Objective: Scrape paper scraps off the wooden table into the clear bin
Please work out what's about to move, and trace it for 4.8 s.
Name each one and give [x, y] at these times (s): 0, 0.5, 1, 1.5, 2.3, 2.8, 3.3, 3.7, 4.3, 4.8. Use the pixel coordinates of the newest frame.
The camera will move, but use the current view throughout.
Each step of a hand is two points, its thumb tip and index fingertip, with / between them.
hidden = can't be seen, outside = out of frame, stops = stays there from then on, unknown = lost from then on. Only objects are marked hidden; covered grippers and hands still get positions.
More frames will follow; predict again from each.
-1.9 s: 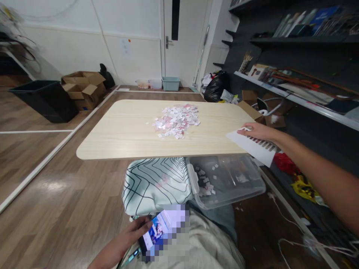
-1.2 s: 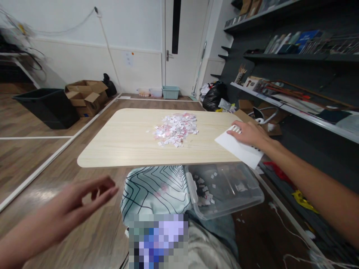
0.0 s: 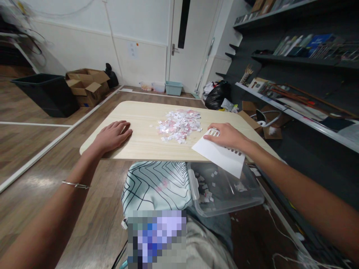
white slotted plastic scraper: [221, 152] [217, 155] [205, 166] [234, 155] [213, 162] [208, 170] [227, 148] [219, 145] [225, 150] [220, 161]
right hand: [205, 135]/[207, 131] [203, 137]/[207, 133] [191, 146]/[195, 140] [216, 133]/[223, 129] [200, 141]/[204, 137] [191, 151]/[194, 145] [215, 127]/[219, 126] [207, 128]/[210, 126] [213, 133]/[216, 135] [206, 141]/[213, 144]

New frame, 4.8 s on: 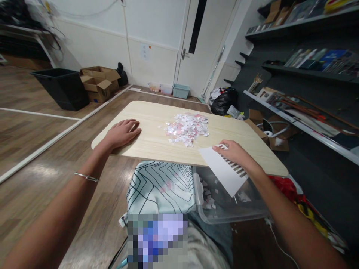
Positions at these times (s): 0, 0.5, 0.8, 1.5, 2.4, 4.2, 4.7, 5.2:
white slotted plastic scraper: [225, 168] [216, 175] [216, 186] [250, 163] [245, 161] [236, 150] [229, 149] [225, 149]
left hand: [140, 129]/[138, 124] [140, 129]/[138, 124] [140, 129]/[138, 125] [137, 237]/[132, 251] [147, 231]/[142, 227] unknown
right hand: [212, 147]/[219, 150] [204, 150]/[209, 153] [201, 156]/[204, 158] [240, 143]/[244, 144] [236, 139]/[243, 136] [227, 149]/[228, 151] [221, 146]/[220, 146] [219, 145]/[217, 145]

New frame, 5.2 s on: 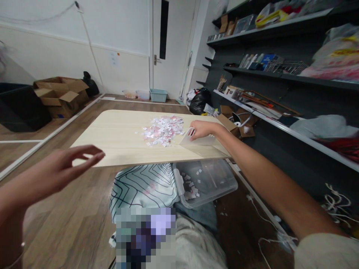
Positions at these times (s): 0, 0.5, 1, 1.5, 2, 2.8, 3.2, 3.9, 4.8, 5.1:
white slotted plastic scraper: [199, 142] [191, 143] [193, 143] [197, 154] [187, 158] [205, 149] [206, 149] [207, 148] [209, 152] [210, 152]
left hand: [103, 157]/[103, 156] [111, 131]/[104, 132] [112, 132]/[103, 132] [112, 130]/[103, 133] [109, 133]/[103, 132] [109, 133]/[102, 130] [109, 133]/[102, 130] [109, 132]/[103, 130] stops
right hand: [193, 140]/[192, 140] [183, 142]/[181, 136] [182, 143]/[181, 138] [184, 152]/[188, 151] [175, 159]/[175, 155] [195, 150]/[194, 145] unknown

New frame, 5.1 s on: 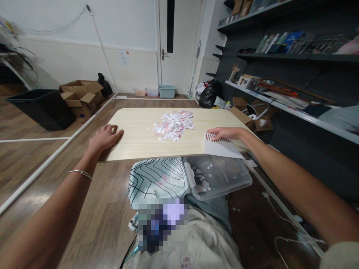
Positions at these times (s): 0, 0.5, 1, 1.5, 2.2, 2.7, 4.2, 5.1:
white slotted plastic scraper: [221, 146] [219, 146] [216, 144] [215, 143] [217, 147] [217, 148] [215, 141] [199, 127]
right hand: [211, 142]/[204, 138] [201, 137]/[204, 136] [202, 132]/[205, 131] [206, 128]/[211, 131] [204, 134]/[206, 131] [202, 136]/[206, 136] [200, 126]/[206, 132] [187, 113]/[192, 119]

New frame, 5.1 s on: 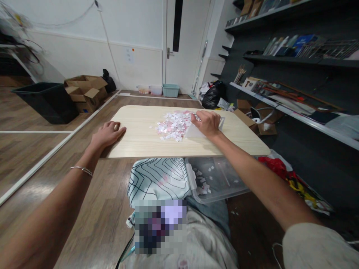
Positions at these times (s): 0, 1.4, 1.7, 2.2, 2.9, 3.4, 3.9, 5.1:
white slotted plastic scraper: [202, 129] [203, 137] [207, 144] [218, 153] [215, 149] [213, 146] [211, 143] [210, 141]
right hand: [191, 113]/[196, 119] [191, 120]/[193, 126] [194, 127]/[196, 133] [203, 135]/[206, 143] [202, 132]/[206, 142] [199, 135]/[204, 134] [199, 133]/[204, 132] [199, 132]/[203, 131]

